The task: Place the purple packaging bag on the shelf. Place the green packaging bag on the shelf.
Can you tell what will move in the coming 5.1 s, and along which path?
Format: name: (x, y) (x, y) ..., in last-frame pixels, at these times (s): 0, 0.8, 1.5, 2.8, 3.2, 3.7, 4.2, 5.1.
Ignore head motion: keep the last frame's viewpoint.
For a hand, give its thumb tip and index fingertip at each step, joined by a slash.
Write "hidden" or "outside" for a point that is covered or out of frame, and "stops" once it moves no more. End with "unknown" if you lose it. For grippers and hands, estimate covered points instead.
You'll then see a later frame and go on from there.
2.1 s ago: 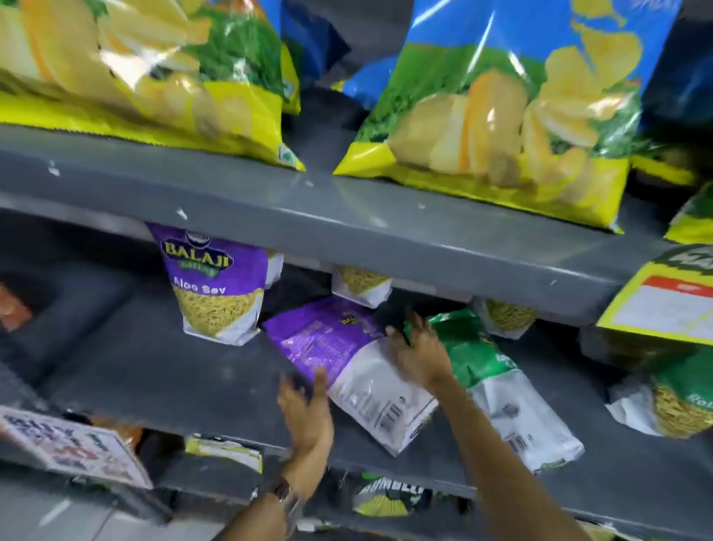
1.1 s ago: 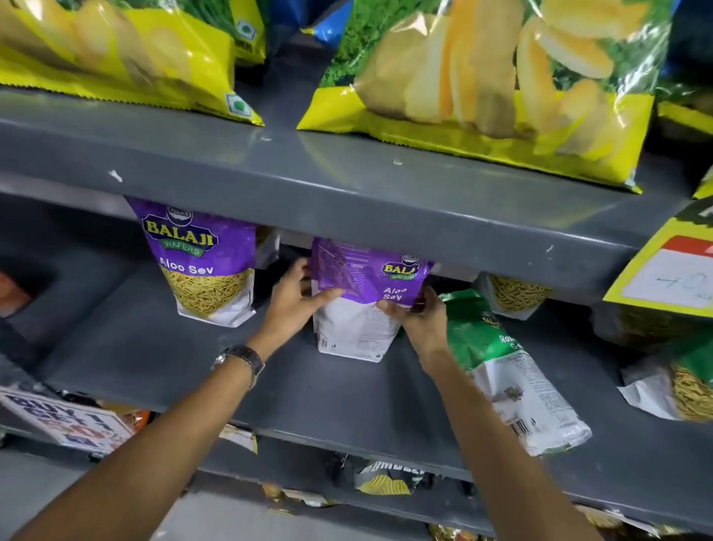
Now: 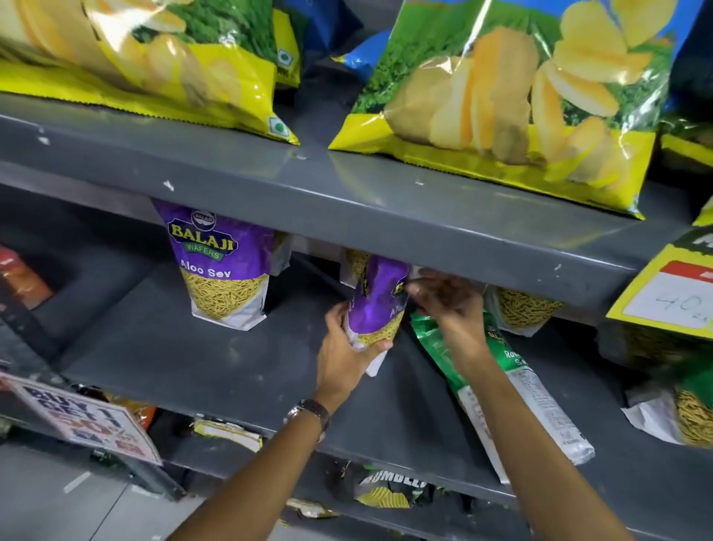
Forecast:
green Balaji Ratlami Sev pouch: (510, 385) (510, 385) (488, 385) (603, 371) (644, 380) (641, 380) (613, 368) (622, 371)
left hand: (394, 344)/(350, 304) (344, 337)/(333, 288) (407, 396)/(396, 359) (510, 357)/(478, 326) (602, 434)/(548, 364) (583, 395)/(542, 345) (550, 379)/(521, 338) (584, 371)/(531, 336)
right hand: (404, 292)/(416, 283) (381, 314)/(404, 293) (512, 341)/(526, 337) (599, 362)/(626, 341) (604, 377)/(634, 359) (629, 366)/(647, 357) (616, 367)/(636, 344) (616, 368)/(638, 354)

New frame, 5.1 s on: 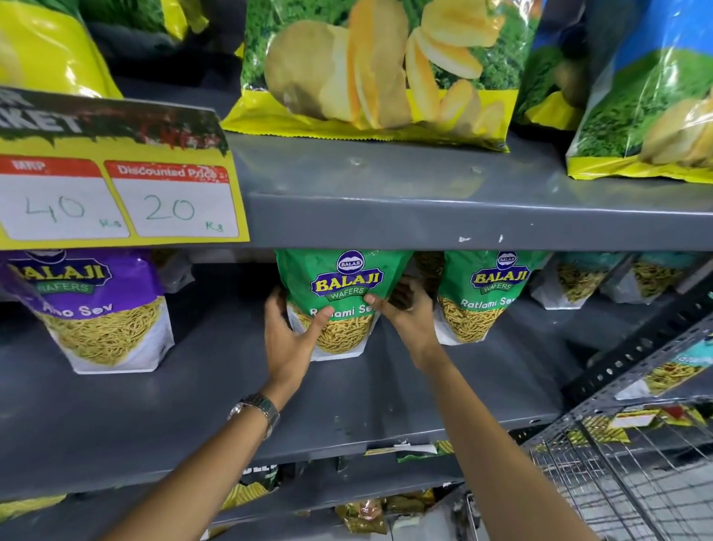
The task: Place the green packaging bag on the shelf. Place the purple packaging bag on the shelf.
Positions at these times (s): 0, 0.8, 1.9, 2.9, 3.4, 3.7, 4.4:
green Balaji Ratlami Sev pouch: (338, 299) (347, 299) (347, 299) (350, 305) (367, 341) (371, 349) (383, 359)
green Balaji Ratlami Sev pouch: (485, 292) (479, 303) (524, 335) (532, 345) stops
left hand: (332, 308)/(294, 288) (448, 281)/(441, 285) (472, 354)/(457, 339) (303, 310)/(311, 311) (307, 363)/(311, 354) (307, 374)/(310, 357) (91, 371)/(74, 359)
right hand: (368, 296)/(384, 278) (514, 289)/(509, 287) (592, 365)/(593, 356) (397, 315)/(391, 317) (414, 357)/(402, 359) (418, 367)/(409, 373) (234, 454)/(228, 439)

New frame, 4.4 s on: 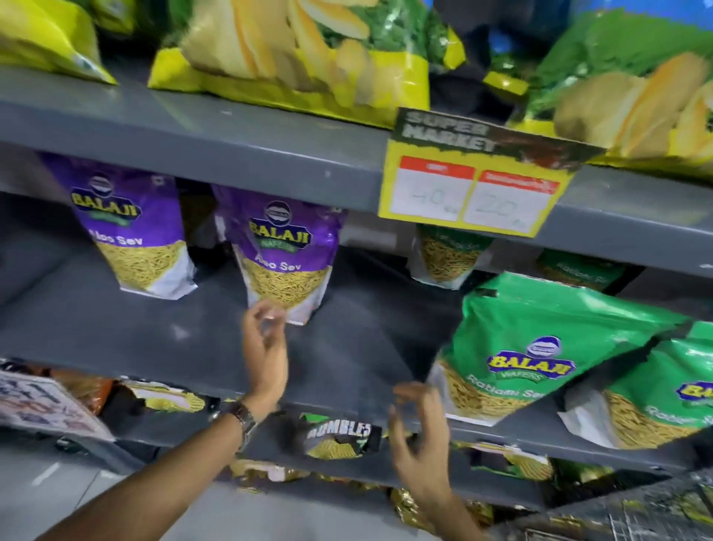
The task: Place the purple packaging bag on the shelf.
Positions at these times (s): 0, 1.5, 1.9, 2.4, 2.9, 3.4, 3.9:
purple Balaji Aloo Sev pouch: (278, 251) (275, 298) (266, 296) (279, 291) stops
purple Balaji Aloo Sev pouch: (125, 229) (125, 229) (125, 229) (125, 229) (143, 233) (111, 266) (104, 268)
left hand: (282, 313)/(274, 301) (211, 307)/(230, 316) (197, 307)/(208, 306) (77, 223)/(95, 228) (61, 237)/(97, 248) (38, 277)/(53, 291) (35, 281)/(44, 294)
right hand: (392, 405)/(391, 391) (312, 326)/(300, 315) (312, 341)/(334, 329) (149, 259)/(201, 245) (151, 242)/(168, 240) (125, 283)/(126, 283) (115, 286)/(116, 288)

